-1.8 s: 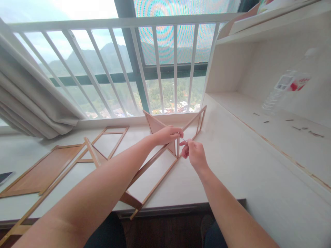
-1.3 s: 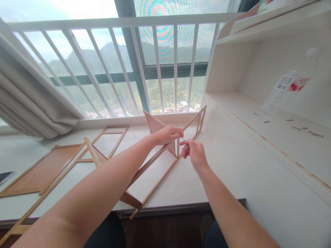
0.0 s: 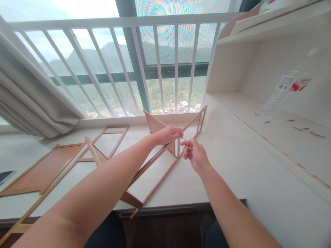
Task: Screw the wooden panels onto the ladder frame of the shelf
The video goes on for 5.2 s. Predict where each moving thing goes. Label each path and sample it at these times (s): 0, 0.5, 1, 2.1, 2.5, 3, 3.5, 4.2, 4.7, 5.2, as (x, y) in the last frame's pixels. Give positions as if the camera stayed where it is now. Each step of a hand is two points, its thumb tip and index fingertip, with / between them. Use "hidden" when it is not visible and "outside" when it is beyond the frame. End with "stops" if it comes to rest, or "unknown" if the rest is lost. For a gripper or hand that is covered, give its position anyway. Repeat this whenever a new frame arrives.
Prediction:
left hand: (178, 135)/(182, 139) (179, 135)/(181, 139) (178, 135)/(181, 139) (179, 131)/(185, 133) stops
right hand: (190, 139)/(182, 144) (188, 140)/(184, 144) (187, 142)/(186, 144) (187, 140)/(188, 146) (187, 142)/(188, 147) (188, 142)/(190, 147) (185, 145)/(185, 148) (185, 146)/(185, 149) (185, 147)/(186, 149) (189, 140)/(187, 143)

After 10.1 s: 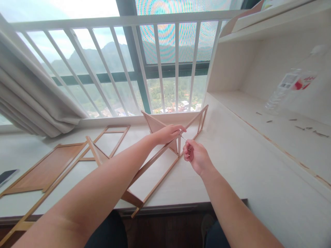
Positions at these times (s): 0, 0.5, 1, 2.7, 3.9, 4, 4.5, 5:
small metal hex key: (184, 138) (184, 139) (188, 161) (194, 160) (190, 160) (189, 160) (190, 146) (188, 139)
right hand: (187, 140)/(188, 146) (189, 142)/(187, 145) (188, 141)/(187, 148) (195, 165)/(196, 162) (193, 160)/(189, 160) (193, 157)/(190, 160) (192, 147)/(187, 144) (195, 140)/(191, 135)

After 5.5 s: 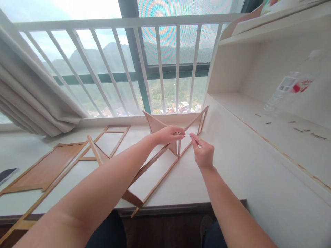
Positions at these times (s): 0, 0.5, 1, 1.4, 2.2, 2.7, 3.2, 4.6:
left hand: (185, 137)/(185, 137) (184, 135)/(183, 138) (183, 135)/(183, 139) (179, 137)/(186, 134) stops
right hand: (193, 139)/(190, 134) (193, 140)/(189, 132) (194, 140)/(190, 137) (192, 140)/(190, 140) (189, 141)/(187, 141) stops

